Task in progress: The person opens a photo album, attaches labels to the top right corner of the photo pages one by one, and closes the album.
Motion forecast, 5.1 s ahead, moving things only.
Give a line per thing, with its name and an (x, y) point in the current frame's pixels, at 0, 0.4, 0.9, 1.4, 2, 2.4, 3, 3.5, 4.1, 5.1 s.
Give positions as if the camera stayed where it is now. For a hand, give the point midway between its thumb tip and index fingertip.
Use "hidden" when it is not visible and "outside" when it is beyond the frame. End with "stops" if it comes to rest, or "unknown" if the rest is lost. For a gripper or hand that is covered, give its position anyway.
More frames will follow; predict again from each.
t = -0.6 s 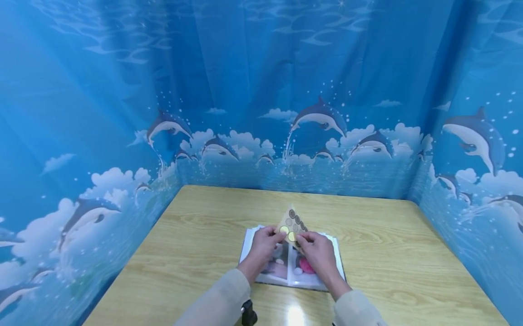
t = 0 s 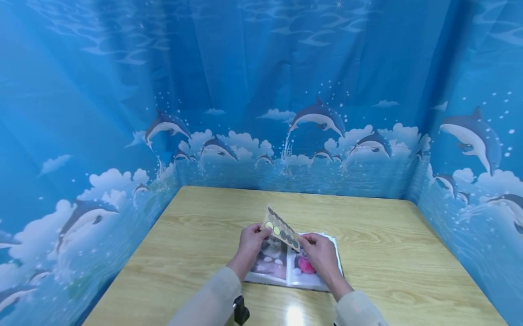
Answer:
sheet of round stickers: (280, 229) (270, 227) (255, 226) (239, 225) (222, 225) (218, 229) (220, 227) (216, 230) stops
round sticker label: (297, 237) (301, 238) (306, 238) (309, 238) (311, 238) (311, 238) (312, 238) (314, 238) (317, 237) (322, 237)
left hand: (270, 229) (258, 227) (240, 228) (222, 228) (205, 230) (192, 230) (219, 226) (248, 224) (272, 231) (309, 264)
right hand: (299, 239) (301, 239) (308, 240) (311, 240) (313, 242) (314, 242) (315, 242) (317, 241) (321, 239) (325, 239)

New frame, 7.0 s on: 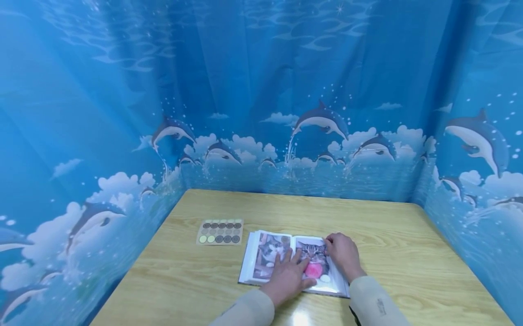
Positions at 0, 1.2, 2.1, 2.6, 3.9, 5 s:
right hand: (325, 243) (320, 248) stops

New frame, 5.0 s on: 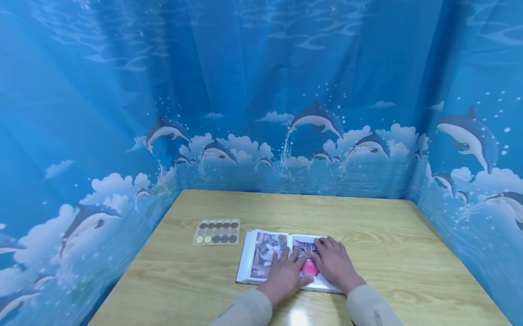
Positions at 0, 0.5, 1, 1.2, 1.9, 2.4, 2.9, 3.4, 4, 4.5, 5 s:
round sticker label: hidden hidden (315, 239) (315, 239) (315, 239) (315, 239) (315, 239) (315, 237) (313, 233) (307, 227) hidden
right hand: (313, 246) (316, 246) (324, 247) (327, 246) (329, 253) (329, 255) (329, 254) (329, 255) (325, 256) stops

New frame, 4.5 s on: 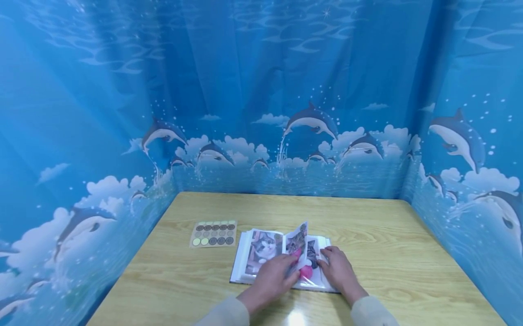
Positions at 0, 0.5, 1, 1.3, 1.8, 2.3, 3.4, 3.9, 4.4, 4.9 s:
left hand: (300, 263) (291, 258) (279, 255) (271, 255) (257, 260) (249, 265) (244, 273) (238, 273) (228, 262) (215, 249)

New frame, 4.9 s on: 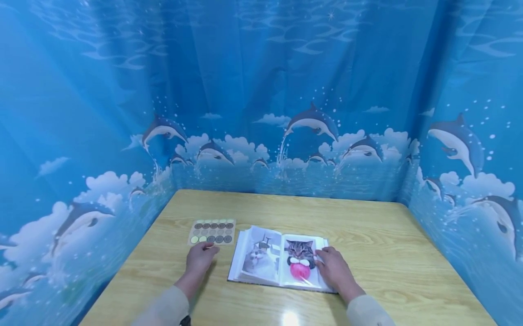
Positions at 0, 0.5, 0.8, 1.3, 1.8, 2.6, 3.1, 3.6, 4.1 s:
sheet of round stickers: (212, 232) (212, 232) (212, 232) (212, 232) (213, 232) (214, 232) (217, 227) (217, 219) (230, 209)
left hand: (214, 247) (198, 236) (192, 233) (192, 228) (194, 232) (193, 234) (196, 224) (202, 214) (216, 206)

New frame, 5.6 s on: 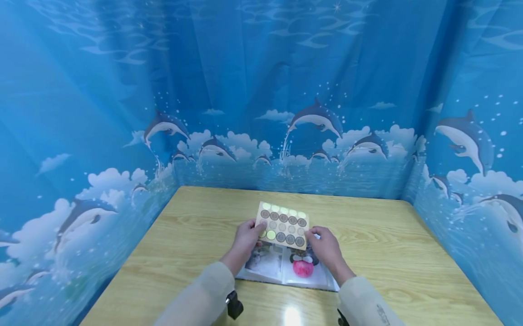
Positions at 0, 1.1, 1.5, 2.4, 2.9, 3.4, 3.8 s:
left hand: (265, 224) (273, 224) (274, 227) (279, 229) stops
right hand: (307, 235) (311, 229) (309, 230) (284, 232) stops

